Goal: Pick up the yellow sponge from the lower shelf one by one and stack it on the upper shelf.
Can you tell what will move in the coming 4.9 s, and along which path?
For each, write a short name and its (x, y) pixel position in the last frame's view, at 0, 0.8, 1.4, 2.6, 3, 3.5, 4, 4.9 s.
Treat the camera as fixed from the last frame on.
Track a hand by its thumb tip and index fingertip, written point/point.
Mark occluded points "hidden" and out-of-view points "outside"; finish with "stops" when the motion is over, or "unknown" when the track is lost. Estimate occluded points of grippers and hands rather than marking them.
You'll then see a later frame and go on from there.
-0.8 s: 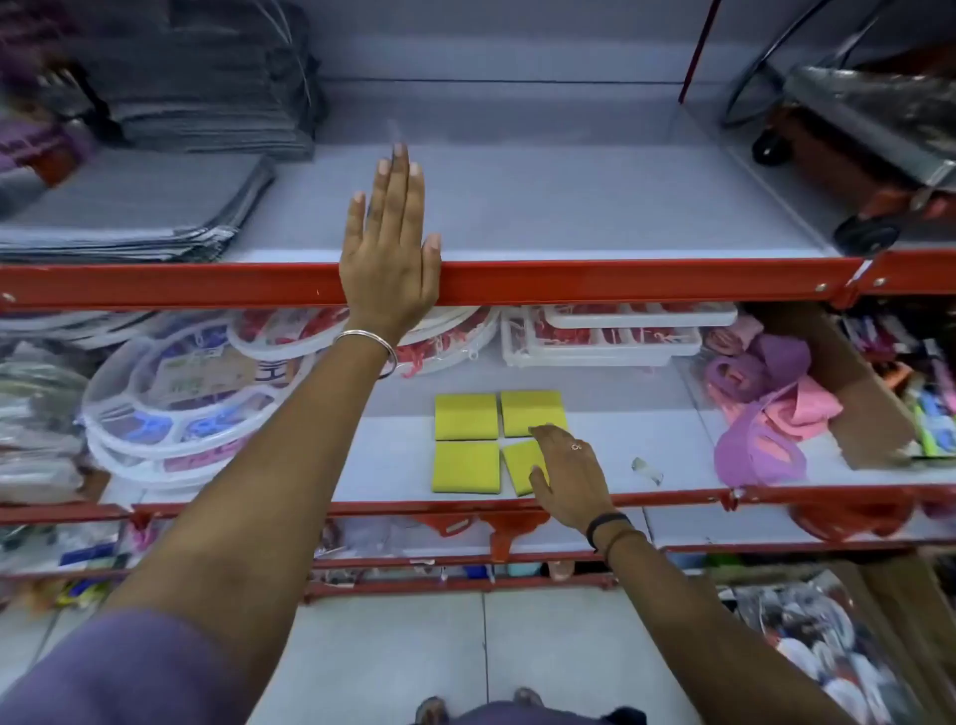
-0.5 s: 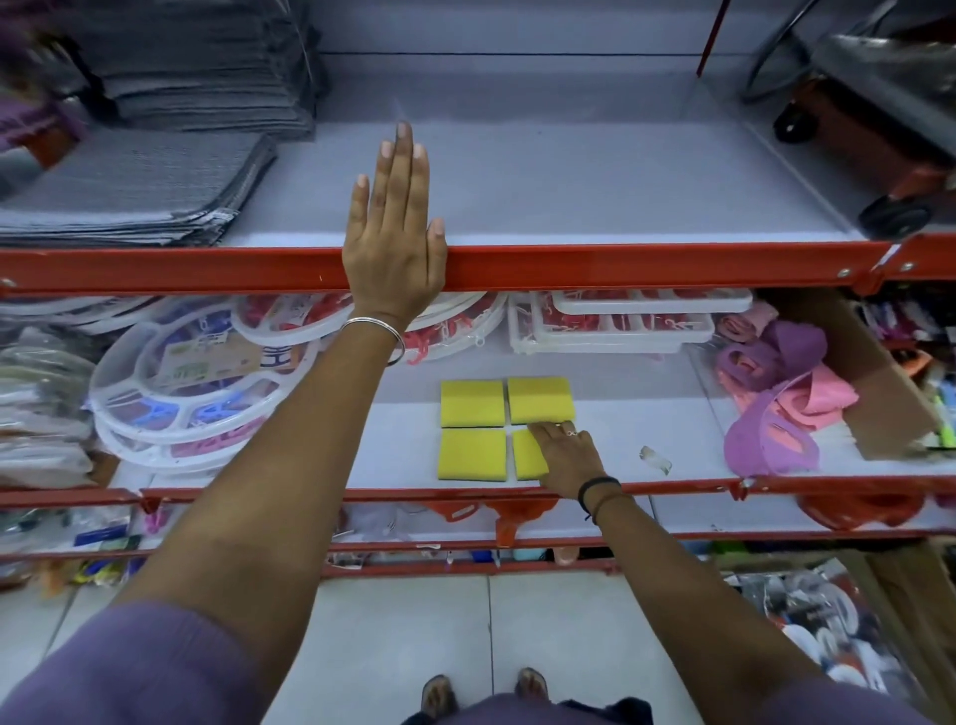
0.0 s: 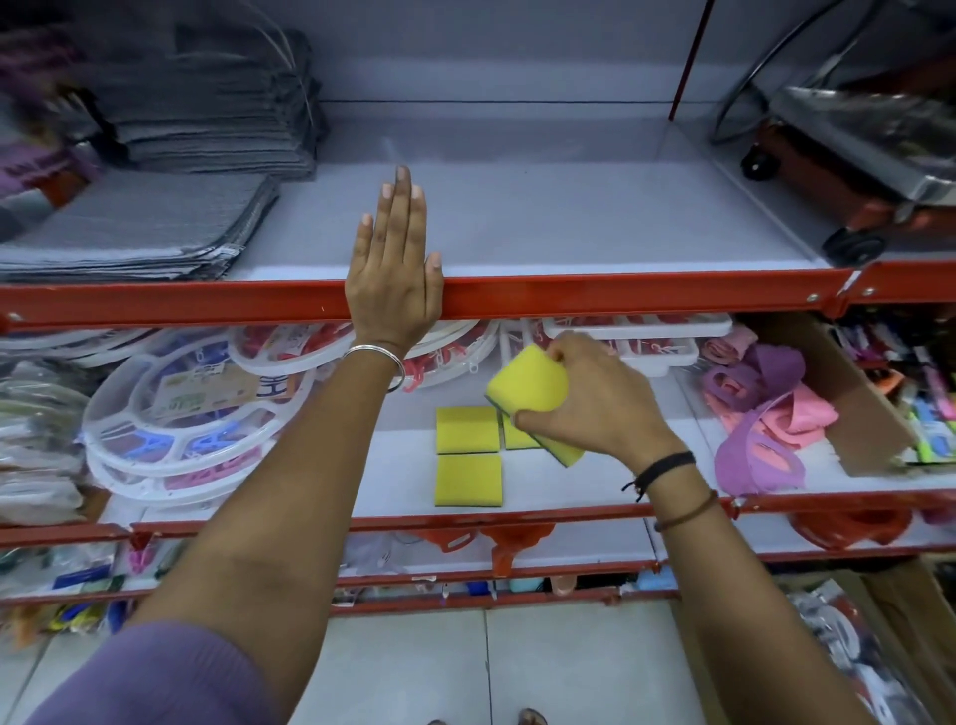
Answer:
yellow sponge: (535, 401) (484, 239) stops
yellow sponge: (469, 478) (469, 478) (461, 475) (565, 233) stops
yellow sponge: (521, 432) (521, 432) (521, 432) (521, 432) (525, 418) (538, 452) (625, 209) (650, 230)
right hand: (511, 417)/(545, 355) (450, 207)/(520, 190) (479, 499)/(476, 454) (555, 223)/(610, 214) (527, 423)/(531, 393) (533, 472)/(556, 430) (597, 237)/(663, 183) (478, 395)/(484, 386)

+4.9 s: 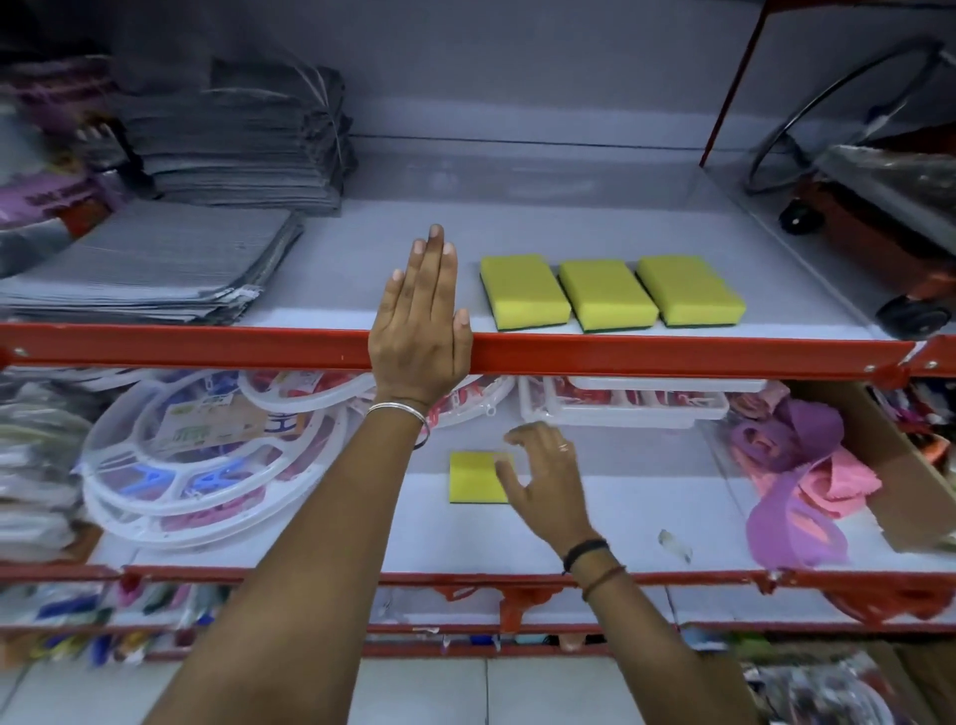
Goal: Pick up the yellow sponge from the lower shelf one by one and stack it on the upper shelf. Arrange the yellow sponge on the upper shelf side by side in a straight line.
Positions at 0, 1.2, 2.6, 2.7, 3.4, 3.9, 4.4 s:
yellow sponge: (523, 290) (523, 290) (478, 301) (482, 304) (480, 301) (480, 301) (470, 296)
yellow sponge: (606, 294) (606, 294) (558, 302) (553, 306) (569, 314) (569, 314) (556, 306)
yellow sponge: (690, 290) (690, 290) (690, 290) (690, 290) (690, 290) (657, 302) (623, 305)
yellow sponge: (480, 477) (697, 299) (806, 299) (806, 299) (806, 299) (738, 302) (702, 312)
left hand: (455, 302)/(439, 240) (454, 302)/(439, 244) (477, 312)/(468, 277) (480, 316)/(472, 280) (636, 253)/(635, 238) (639, 306)/(641, 279) (556, 275)/(577, 267)
right hand: (500, 454)/(506, 443) (683, 334)/(721, 276) (565, 309)/(559, 283) (556, 315)/(554, 288) (732, 257)/(726, 234) (737, 303)/(716, 282) (672, 299)/(666, 276)

